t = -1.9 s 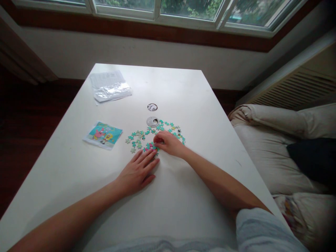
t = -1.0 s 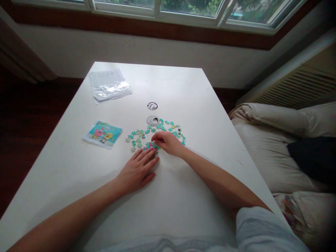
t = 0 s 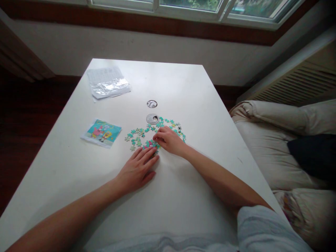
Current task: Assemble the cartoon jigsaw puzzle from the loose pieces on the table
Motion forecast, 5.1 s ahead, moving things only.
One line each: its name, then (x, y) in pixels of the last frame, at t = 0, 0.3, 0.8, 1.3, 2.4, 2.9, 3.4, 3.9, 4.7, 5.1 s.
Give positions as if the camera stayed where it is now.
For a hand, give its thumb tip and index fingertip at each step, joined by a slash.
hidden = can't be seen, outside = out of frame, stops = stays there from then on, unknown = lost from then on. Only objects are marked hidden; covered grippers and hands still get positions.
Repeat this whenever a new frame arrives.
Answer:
left hand: (153, 172)/(159, 158) (154, 171)/(159, 158) (154, 170)/(159, 156) (153, 170)/(158, 157) (151, 167)/(156, 157) (151, 166)/(156, 157) (151, 166)/(156, 157) (150, 165)/(156, 156) (152, 167)/(158, 160) (152, 167)/(159, 157)
right hand: (156, 140)/(154, 142) (156, 142)/(155, 142) (156, 141)/(154, 142) (156, 142)/(153, 143) (155, 142)/(153, 143) (153, 142)/(152, 143) (156, 141)/(154, 142) (156, 144)/(155, 143) (184, 121)/(182, 123) (184, 129)/(181, 126)

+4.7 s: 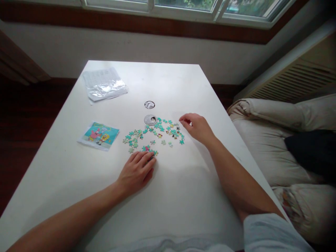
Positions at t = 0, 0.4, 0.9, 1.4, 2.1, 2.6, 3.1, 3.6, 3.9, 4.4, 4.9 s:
gray-green puzzle piece: (171, 145) (171, 145) (171, 145) (171, 145) (171, 145) (168, 141) (167, 142) (159, 142) (156, 143) stops
left hand: (151, 169)/(156, 161) (151, 169)/(157, 158) (151, 168)/(156, 159) (151, 169)/(156, 159) (151, 171)/(157, 166) (154, 182)/(160, 174) (153, 178)/(160, 170) (152, 175)/(158, 164) stops
right hand: (182, 122)/(180, 123) (182, 129)/(178, 127) (177, 126)/(174, 124) (177, 125)/(176, 125) (173, 140)/(173, 138) (170, 141)/(167, 140) (168, 143)/(169, 145) (160, 143)/(158, 141) (157, 143)/(157, 143) stops

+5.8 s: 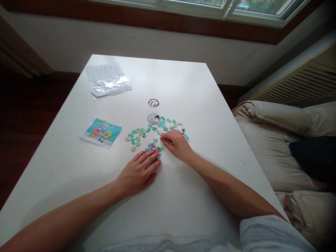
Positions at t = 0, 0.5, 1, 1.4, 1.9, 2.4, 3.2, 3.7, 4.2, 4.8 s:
light green patterned puzzle piece: hidden hidden hidden hidden hidden (173, 132) (180, 125) (172, 138) (171, 150) (171, 150)
right hand: (163, 140)/(161, 142) (164, 141)/(161, 141) (161, 144)/(161, 142) (161, 143)/(160, 141) (161, 143)/(161, 143) (169, 132)/(169, 135) (180, 126)/(180, 126) (176, 139)/(174, 142) (179, 132)/(177, 129) (180, 130)/(180, 130)

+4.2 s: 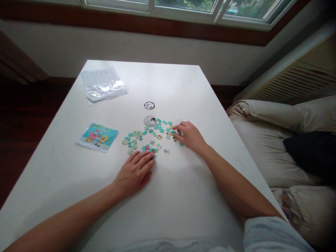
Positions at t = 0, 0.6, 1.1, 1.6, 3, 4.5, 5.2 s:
assembled pink and teal puzzle section: (150, 150) (150, 150) (150, 150) (150, 150) (150, 150) (150, 150) (155, 155)
teal puzzle piece: hidden (176, 129) (184, 124) hidden (183, 125) stops
left hand: (150, 171)/(156, 162) (150, 171)/(156, 163) (149, 171)/(156, 162) (149, 171)/(156, 162) (149, 171)/(156, 163) (149, 171)/(156, 162) (153, 177)/(160, 168)
right hand: (174, 134)/(173, 131) (175, 131)/(175, 132) (185, 125)/(183, 123) (182, 131)/(182, 131) (187, 136)/(186, 133) (181, 137)/(182, 136) (166, 147)/(164, 149)

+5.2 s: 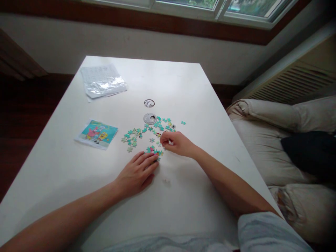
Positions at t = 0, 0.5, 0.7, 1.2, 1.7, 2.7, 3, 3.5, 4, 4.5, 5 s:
light green patterned puzzle piece: (166, 181) (167, 172) (167, 168) (168, 160) (152, 143) (149, 143) (149, 143) (151, 144) (151, 142) stops
right hand: (166, 145)/(164, 146) (174, 206)/(170, 199) (171, 194)/(171, 193) (174, 164)/(167, 162) (151, 144)/(152, 143) (151, 144)/(149, 144) (151, 144)/(150, 144) (154, 145)/(150, 147) (153, 143)/(148, 138) (151, 142)/(151, 142) (152, 142)/(148, 141)

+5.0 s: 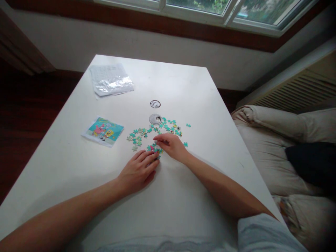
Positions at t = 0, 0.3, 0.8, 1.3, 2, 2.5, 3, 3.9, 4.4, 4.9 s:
right hand: (158, 143)/(154, 141) (158, 144)/(157, 143) (159, 145)/(159, 144) (160, 145)/(156, 146) (162, 140)/(155, 137) (159, 143)/(155, 137) (159, 141)/(161, 140) (161, 142)/(158, 141) (162, 142)/(160, 145) (163, 143)/(161, 145)

